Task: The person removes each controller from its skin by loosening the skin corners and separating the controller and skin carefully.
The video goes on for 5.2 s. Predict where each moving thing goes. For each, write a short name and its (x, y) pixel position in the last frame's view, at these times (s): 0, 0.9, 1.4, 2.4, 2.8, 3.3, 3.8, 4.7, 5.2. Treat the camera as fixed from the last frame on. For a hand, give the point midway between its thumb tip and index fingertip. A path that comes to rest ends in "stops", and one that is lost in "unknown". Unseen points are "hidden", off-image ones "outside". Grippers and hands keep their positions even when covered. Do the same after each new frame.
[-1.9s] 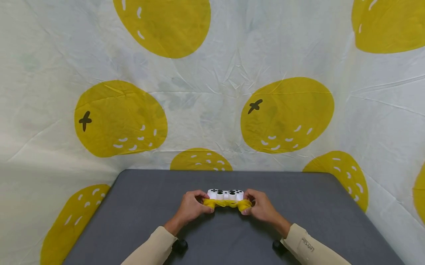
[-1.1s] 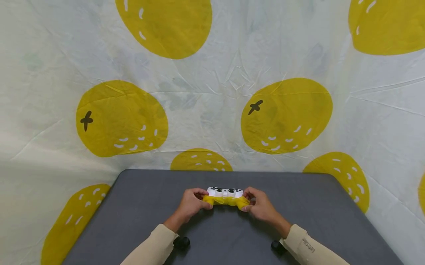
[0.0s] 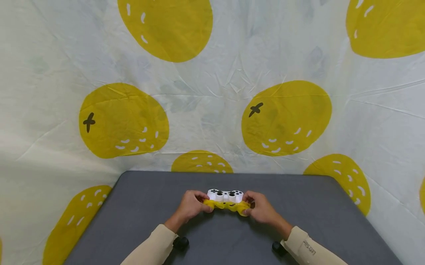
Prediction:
yellow silicone controller skin: (226, 206) (222, 206) (222, 207) (219, 209) (219, 211) (219, 210) (219, 207) (223, 210) (225, 213)
left hand: (215, 207) (210, 208) (209, 208) (207, 210) (208, 214) (208, 211) (212, 207) (217, 207) (219, 212)
right hand: (248, 209) (243, 210) (243, 210) (242, 210) (240, 212) (238, 213) (234, 207) (234, 204) (237, 199)

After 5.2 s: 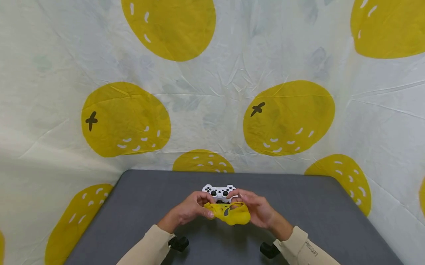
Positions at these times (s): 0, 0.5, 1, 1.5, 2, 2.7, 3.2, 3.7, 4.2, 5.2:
yellow silicone controller skin: (226, 212) (224, 219) (223, 221) (229, 214) (231, 212) (229, 209) (229, 208) (229, 204) (230, 206) (235, 201)
left hand: (220, 211) (215, 214) (216, 214) (218, 216) (221, 214) (220, 203) (221, 202) (218, 197) (218, 198) (222, 195)
right hand: (238, 198) (236, 205) (237, 212) (242, 202) (246, 199) (244, 198) (245, 197) (246, 200) (246, 199) (255, 194)

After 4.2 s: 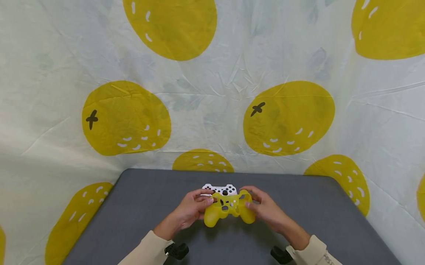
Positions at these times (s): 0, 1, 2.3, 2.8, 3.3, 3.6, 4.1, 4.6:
yellow silicone controller skin: (230, 205) (235, 200) (251, 186) (256, 184) (261, 184) (264, 185) (264, 186) (265, 189)
left hand: (218, 197) (222, 194) (237, 182) (243, 180) (249, 180) (251, 182) (252, 184) (254, 186)
right hand: (246, 198) (255, 193) (271, 180) (276, 178) (280, 177) (283, 178) (283, 181) (284, 185)

